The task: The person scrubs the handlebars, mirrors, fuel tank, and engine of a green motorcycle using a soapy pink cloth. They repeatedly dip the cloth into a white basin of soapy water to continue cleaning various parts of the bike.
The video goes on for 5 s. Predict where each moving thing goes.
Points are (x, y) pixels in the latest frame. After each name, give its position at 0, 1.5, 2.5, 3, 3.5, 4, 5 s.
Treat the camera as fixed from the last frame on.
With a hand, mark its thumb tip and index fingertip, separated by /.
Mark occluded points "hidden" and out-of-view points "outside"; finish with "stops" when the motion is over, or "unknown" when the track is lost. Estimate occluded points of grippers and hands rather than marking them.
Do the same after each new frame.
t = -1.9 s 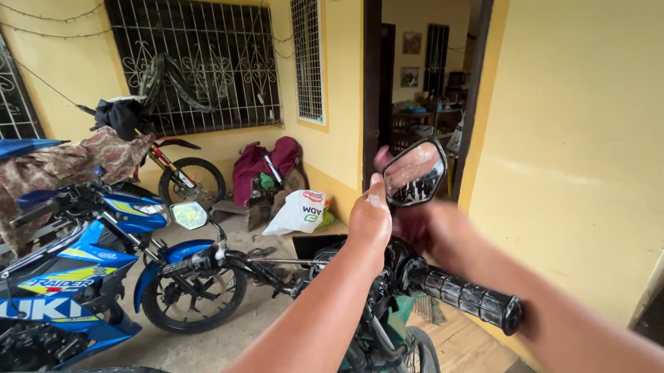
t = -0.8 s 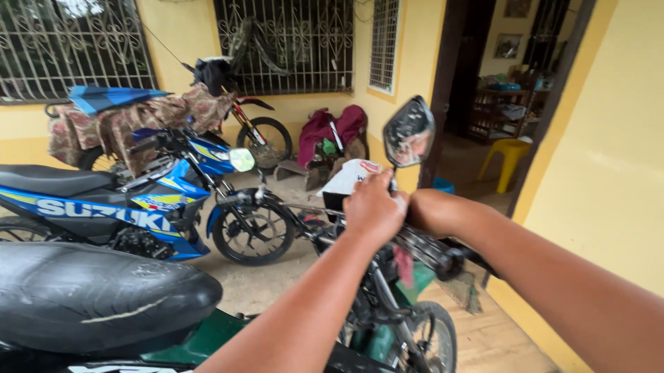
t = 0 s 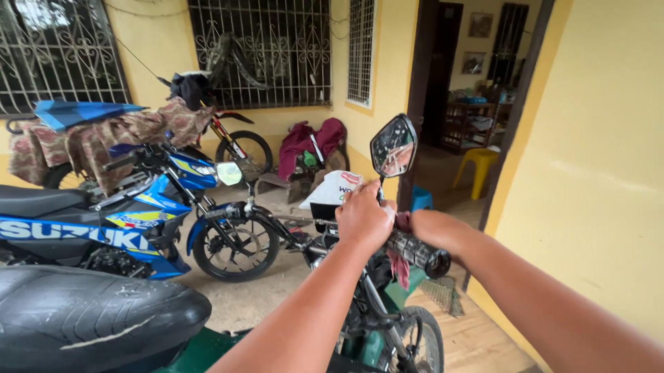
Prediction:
pink cloth: (400, 254) (386, 236) (406, 249) (413, 206) (371, 157) (353, 195) (389, 192)
left hand: (388, 204)/(376, 183) (373, 201)/(365, 182) (355, 220)/(345, 206) (367, 212)/(363, 203) (370, 151)/(368, 152) (354, 189)/(348, 182) (394, 203)/(394, 199)
right hand: (405, 225)/(405, 243) (395, 227)/(390, 237) (404, 243)/(396, 245) (415, 210)/(408, 210) (408, 174)/(373, 167) (386, 216)/(368, 224) (398, 221)/(383, 200)

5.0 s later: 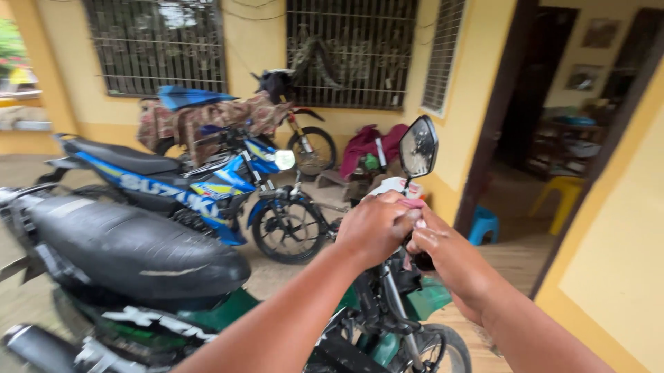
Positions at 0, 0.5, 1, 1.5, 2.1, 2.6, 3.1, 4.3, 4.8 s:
pink cloth: (411, 205) (402, 213) (466, 245) (455, 262) (451, 211) (441, 210) (443, 211) (441, 200) (424, 209)
left hand: (413, 215)/(416, 212) (416, 217)/(412, 217) (454, 218)/(465, 227) (446, 216)/(460, 241) (462, 203)/(457, 225) (451, 187)/(443, 189) (450, 170)/(447, 196) (450, 181)/(438, 197) (420, 202)/(419, 197)
right hand: (412, 232)/(407, 212) (430, 247)/(432, 235) (458, 243)/(469, 227) (455, 238)/(462, 226) (454, 234)/(457, 238) (453, 234)/(455, 240) (455, 231)/(457, 243) (452, 230)/(446, 232) (454, 230)/(449, 228)

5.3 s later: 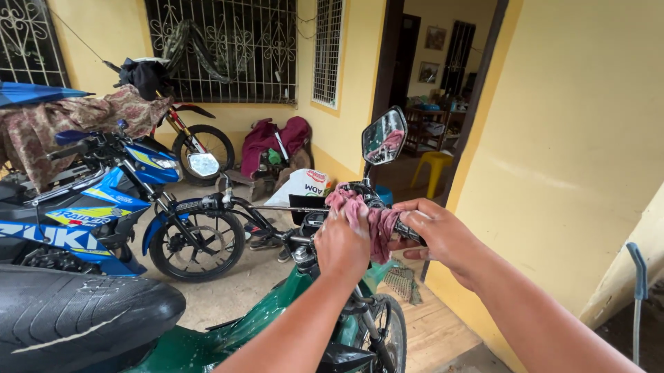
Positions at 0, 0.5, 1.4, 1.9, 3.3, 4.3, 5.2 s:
pink cloth: (363, 218) (365, 261) outside outside outside outside outside
left hand: (362, 212)/(350, 213) (361, 252)/(347, 252) outside outside outside outside outside
right hand: (406, 214)/(394, 213) (380, 239)/(377, 229) outside outside outside outside outside

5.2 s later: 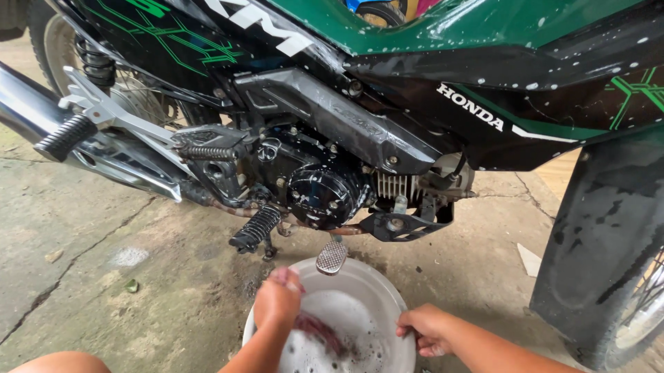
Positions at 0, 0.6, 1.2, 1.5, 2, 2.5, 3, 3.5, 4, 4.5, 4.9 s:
pink cloth: (306, 316) (321, 347) (372, 313) (366, 303) (371, 294) (444, 216) outside outside outside outside outside
left hand: (293, 275)/(293, 286) (363, 367)/(357, 371) (363, 276)/(371, 291) (352, 288)/(362, 295) (364, 275)/(377, 278) (422, 195)/(438, 196) outside outside outside outside outside
right hand: (398, 325)/(400, 332) (357, 339)/(356, 347) (383, 291)/(366, 301) (357, 276)/(359, 289) (357, 292)/(368, 278) (453, 175)/(438, 175) outside outside outside outside outside

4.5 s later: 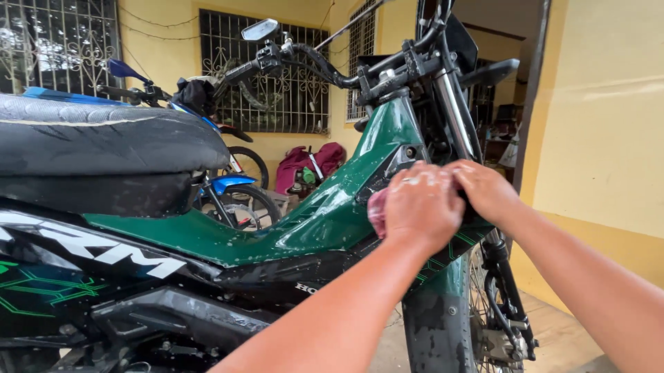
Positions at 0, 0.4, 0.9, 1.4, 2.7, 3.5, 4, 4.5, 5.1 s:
pink cloth: (386, 208) (415, 212) (311, 280) (399, 248) (440, 248) (432, 301) (381, 291) outside outside
left hand: (454, 194)/(444, 180) (490, 209)/(487, 180) (348, 265)/(341, 239) (414, 257)/(399, 217) (460, 225)/(455, 237) (431, 345)/(405, 310) (385, 285)/(383, 298) (398, 357)/(395, 361) outside
right hand: (458, 170)/(444, 172) (494, 179)/(484, 183) (375, 280)/(363, 243) (438, 274)/(433, 261) (474, 251)/(455, 253) (450, 304)/(452, 282) (441, 315)/(445, 288) (438, 315)/(432, 308) (441, 317)/(431, 315)

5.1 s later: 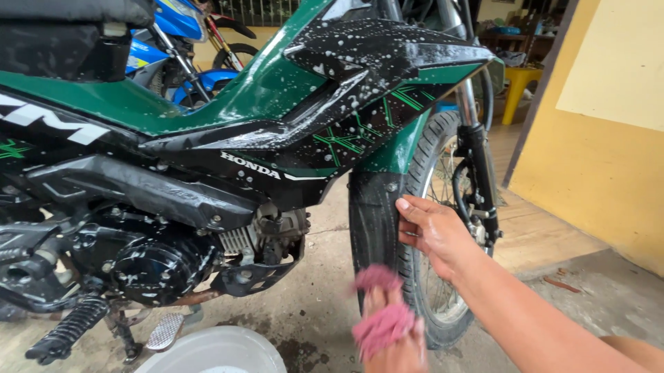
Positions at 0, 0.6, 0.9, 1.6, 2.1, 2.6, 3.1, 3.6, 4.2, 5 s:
pink cloth: (381, 313) (369, 229) (380, 300) (389, 168) (376, 168) (393, 82) (385, 2) outside outside (395, 18)
left hand: (415, 291)/(391, 258) (398, 233)/(385, 195) (398, 302)/(402, 261) (414, 169)/(423, 144) (395, 153)/(400, 165) outside/(429, 40) outside outside outside outside
right hand: (402, 203)/(395, 203) (406, 208)/(399, 204) (407, 210)/(401, 203) (432, 190)/(417, 197) (417, 184)/(411, 166) (423, 65)/outside outside outside outside (408, 22)/(411, 5)

